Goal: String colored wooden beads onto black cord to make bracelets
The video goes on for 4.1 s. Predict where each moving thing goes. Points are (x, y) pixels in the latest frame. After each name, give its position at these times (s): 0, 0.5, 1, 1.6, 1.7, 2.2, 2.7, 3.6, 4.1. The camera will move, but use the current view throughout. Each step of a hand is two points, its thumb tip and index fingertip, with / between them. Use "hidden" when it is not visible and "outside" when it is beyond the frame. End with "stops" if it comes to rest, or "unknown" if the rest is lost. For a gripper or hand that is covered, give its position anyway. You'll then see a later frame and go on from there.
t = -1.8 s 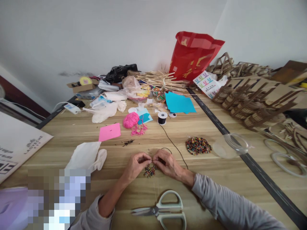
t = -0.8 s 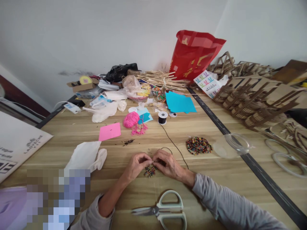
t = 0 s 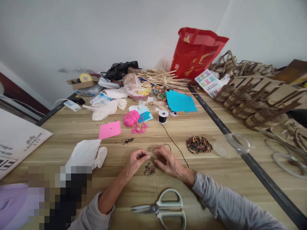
left hand: (150, 157)/(149, 158) (153, 159)/(151, 161) (153, 160)/(151, 161) (152, 159)/(152, 161) (152, 159)/(152, 161) (155, 166)/(156, 167) (154, 166)/(156, 168) (152, 160)/(153, 161) (153, 159)/(152, 157)
right hand: (156, 161)/(154, 155) (154, 160)/(154, 161) (154, 160)/(154, 162) (155, 159)/(155, 162) (155, 158)/(155, 161) (161, 147)/(162, 150) (161, 146)/(162, 149) (158, 152)/(159, 155) (156, 156)/(157, 160)

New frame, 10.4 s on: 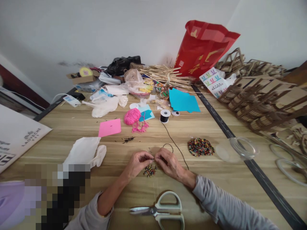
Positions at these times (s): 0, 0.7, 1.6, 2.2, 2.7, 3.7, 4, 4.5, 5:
left hand: (154, 161)/(154, 160) (154, 162)/(152, 160) (153, 160)/(154, 160) (154, 161)/(152, 162) (153, 157)/(150, 158) (155, 164)/(156, 163) (155, 167)/(160, 169) (155, 166)/(157, 169) (152, 158)/(152, 156)
right hand: (156, 159)/(156, 162) (156, 160)/(156, 163) (155, 162)/(156, 162) (155, 162)/(155, 163) (161, 157)/(158, 156) (157, 157)/(157, 160) stops

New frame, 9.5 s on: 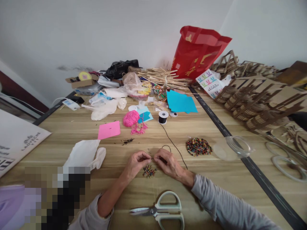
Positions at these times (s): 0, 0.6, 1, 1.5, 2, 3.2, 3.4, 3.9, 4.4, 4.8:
left hand: (152, 161)/(150, 160) (153, 162)/(151, 161) (153, 162)/(151, 161) (153, 162)/(151, 163) (151, 158)/(149, 159) (148, 163)/(149, 165) (145, 167)/(147, 169) (141, 169)/(145, 171) (148, 161)/(149, 161) (149, 157)/(150, 155)
right hand: (155, 159)/(155, 162) (154, 160)/(154, 163) (154, 162)/(154, 162) (153, 163)/(153, 163) (158, 160)/(155, 156) (155, 159)/(155, 162) stops

